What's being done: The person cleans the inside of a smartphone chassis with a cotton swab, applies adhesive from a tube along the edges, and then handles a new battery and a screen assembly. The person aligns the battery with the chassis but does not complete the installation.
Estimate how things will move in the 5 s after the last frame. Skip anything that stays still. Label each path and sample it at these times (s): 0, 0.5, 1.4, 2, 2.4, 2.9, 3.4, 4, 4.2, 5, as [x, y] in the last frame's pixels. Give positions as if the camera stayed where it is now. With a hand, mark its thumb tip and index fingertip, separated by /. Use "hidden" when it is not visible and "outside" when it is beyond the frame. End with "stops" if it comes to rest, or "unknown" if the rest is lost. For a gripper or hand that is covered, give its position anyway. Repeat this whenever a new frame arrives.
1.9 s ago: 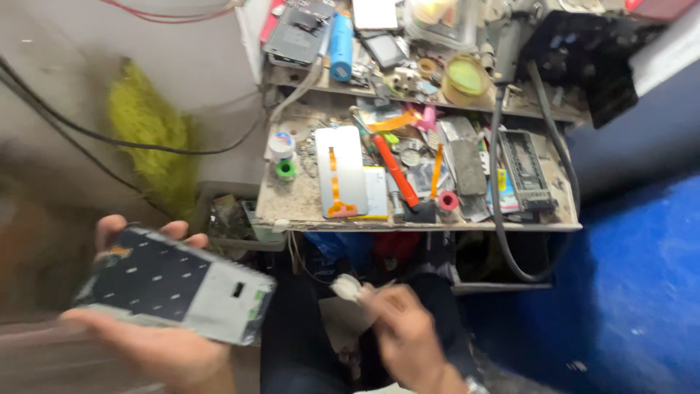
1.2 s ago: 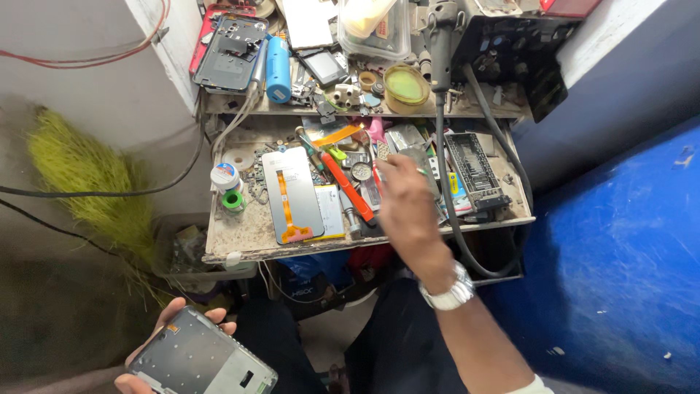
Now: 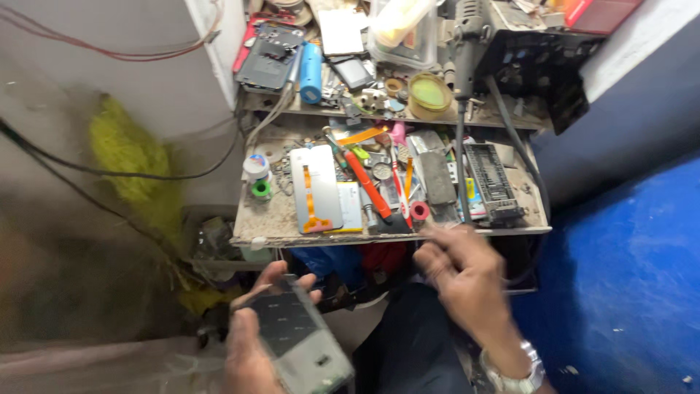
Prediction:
smartphone chassis: [295, 339] [353, 364] [345, 360] [362, 327] [368, 322] [386, 311] [405, 312] [410, 318] [408, 317] [367, 380]
left hand: [235, 315]/[270, 285] [290, 309]/[319, 283] [302, 303]/[321, 308] [232, 303]/[246, 306] [319, 328]/[326, 320] [350, 321]/[360, 307] [226, 334]/[233, 314] [196, 354]/[201, 330] [191, 362]/[194, 339] [301, 351]/[312, 323]
right hand: [422, 260]/[429, 240] [360, 294]/[352, 293] [352, 298]/[347, 301] [379, 274]/[377, 276] [383, 268]/[380, 269] [404, 259]/[401, 258] [423, 256]/[417, 255] [425, 262]/[422, 260] [424, 263]/[420, 261] [379, 317]/[359, 304]

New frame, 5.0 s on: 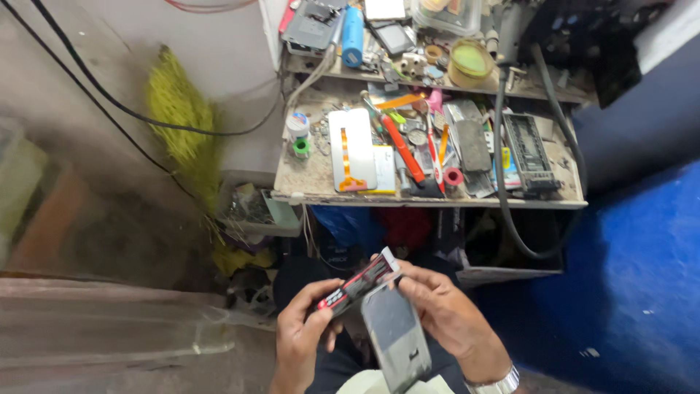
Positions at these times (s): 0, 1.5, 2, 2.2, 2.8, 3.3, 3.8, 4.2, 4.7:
smartphone chassis: [396, 334] [403, 350] [402, 335] [393, 316] stops
black and red adhesive tube: [355, 285] [508, 302] [476, 298] [467, 295] [445, 307] [441, 302] [477, 290] [479, 294] [476, 313]
small black tube cap: hidden [470, 319] [439, 321] [423, 321] [391, 319] [385, 303] [312, 264] [317, 170] [311, 174]
left hand: [326, 312]/[337, 287] [357, 315]/[359, 316] [360, 319]/[337, 305] [399, 335]/[382, 306] [402, 328]/[402, 312] [391, 306]/[388, 298] [324, 268]/[317, 253] [325, 176]/[321, 160] [410, 288]/[408, 276]
right hand: [404, 284]/[384, 272] [522, 305]/[535, 307] [481, 302]/[500, 303] [466, 306]/[487, 306] [430, 317]/[422, 301] [442, 300]/[428, 286] [480, 284]/[464, 277] [489, 292]/[470, 280] [470, 328]/[472, 294]

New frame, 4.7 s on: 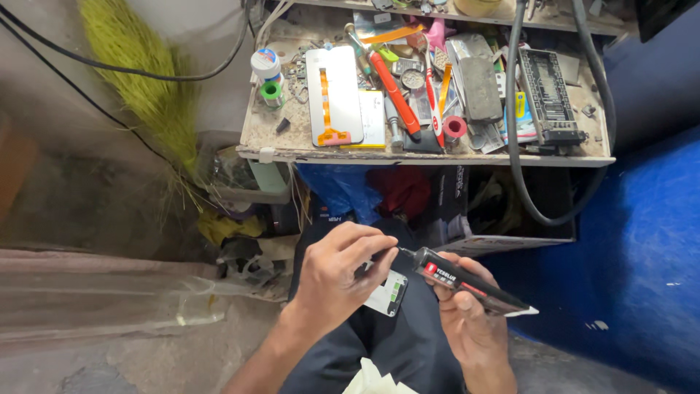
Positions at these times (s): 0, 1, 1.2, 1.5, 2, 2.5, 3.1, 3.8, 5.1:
smartphone chassis: [377, 289] [377, 289] [377, 289] [377, 289] [377, 289] [377, 289] [344, 287] [337, 294] [342, 346]
black and red adhesive tube: [468, 281] [444, 306] [436, 300] [453, 284] [482, 270] [488, 271] [469, 269] [450, 277] [416, 310]
left hand: [391, 252]/[388, 239] [369, 276]/[366, 276] [363, 281]/[363, 282] [234, 296]/[246, 297] [165, 348]/[160, 350] [272, 280]/[269, 277] [332, 277]/[312, 264] [346, 266]/[339, 255] [344, 303]/[353, 289]
right hand: [461, 297]/[464, 260] [445, 324]/[437, 285] [448, 308]/[431, 279] [470, 291]/[448, 271] [498, 277]/[479, 260] [506, 278]/[486, 261] [485, 272]/[466, 258] [466, 276]/[443, 265] [400, 320]/[410, 289]

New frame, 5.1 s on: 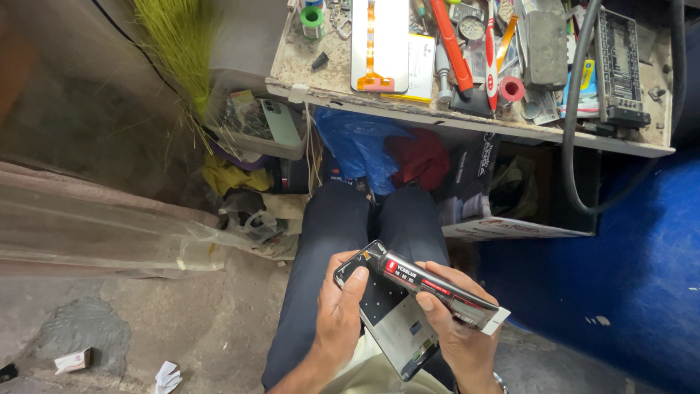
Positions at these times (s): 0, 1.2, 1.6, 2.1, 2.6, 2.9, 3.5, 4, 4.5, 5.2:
smartphone chassis: [392, 312] [389, 310] [389, 309] [388, 309] [388, 309] [387, 309] [381, 303] [373, 294] [359, 284] [341, 272]
black and red adhesive tube: [435, 288] [435, 288] [436, 288] [445, 289] [445, 290] [447, 289] [448, 297] [450, 305] [457, 316] [467, 332]
left hand: [359, 271]/[369, 258] [361, 270]/[369, 259] [361, 271]/[368, 258] [361, 271]/[368, 259] [359, 273]/[368, 260] [359, 273]/[366, 260] [353, 271]/[358, 257] [346, 262]/[353, 250] [331, 255]/[338, 243] [308, 247]/[313, 230]
right hand: [418, 296]/[431, 266] [414, 294]/[428, 265] [417, 294]/[430, 265] [422, 289]/[435, 263] [422, 290]/[435, 263] [424, 289]/[437, 263] [424, 292]/[438, 269] [426, 298]/[439, 278] [433, 308]/[445, 288] [444, 324]/[455, 302]

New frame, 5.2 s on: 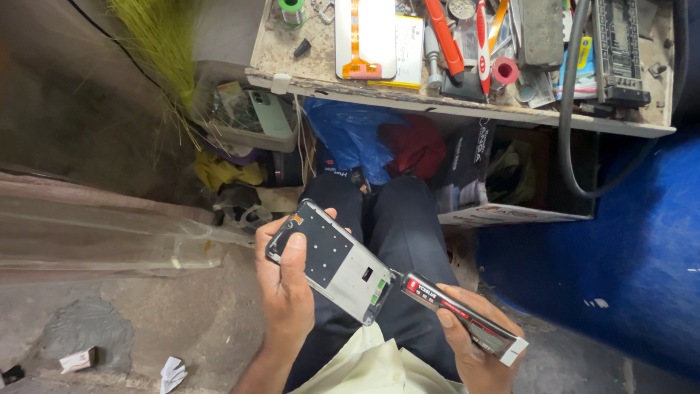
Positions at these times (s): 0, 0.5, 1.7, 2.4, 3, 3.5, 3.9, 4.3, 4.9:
smartphone chassis: [331, 262] [324, 256] [361, 261] stops
black and red adhesive tube: [463, 317] [482, 323] [404, 257] [401, 259] [396, 265] [396, 265] [391, 268] [398, 266] [392, 269]
left hand: [297, 237]/[302, 220] [289, 231]/[294, 210] [294, 210]/[355, 194] stops
right hand: [439, 310]/[450, 288] [459, 319]/[464, 295] [385, 262]/[395, 231] [381, 263]/[392, 233] [376, 267]/[387, 236] [375, 269]/[386, 238] [370, 273]/[381, 241] [376, 271]/[388, 240] [371, 275]/[382, 243]

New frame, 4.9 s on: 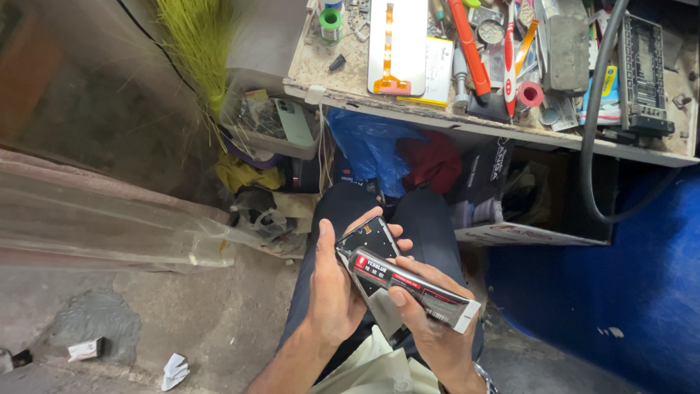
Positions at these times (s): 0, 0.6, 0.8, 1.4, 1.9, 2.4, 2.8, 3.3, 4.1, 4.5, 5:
smartphone chassis: [381, 279] [376, 279] [376, 280] [373, 276] [369, 269] [366, 257] [363, 254] [361, 251] [404, 282] [428, 315] [415, 294]
black and red adhesive tube: [412, 288] [414, 295] [415, 297] [423, 313] [429, 327] [438, 339] [445, 348] [449, 349] [499, 256] [481, 247] [491, 277]
left hand: [318, 223]/[380, 209] [315, 222]/[377, 209] [315, 222]/[376, 208] [310, 219]/[371, 204] [300, 216]/[363, 198] [294, 209]/[356, 190] [293, 204]/[354, 184] [291, 200]/[351, 178] [319, 265]/[366, 265] [392, 281]/[428, 282] [375, 261]/[433, 265]
right hand: [391, 292]/[403, 261] [394, 296]/[400, 270] [396, 298]/[401, 273] [402, 311]/[408, 286] [408, 326]/[415, 301] [419, 337]/[424, 316] [426, 346]/[431, 325] [437, 348]/[438, 327] [523, 259]/[486, 241] [508, 250]/[475, 234] [492, 279]/[478, 258]

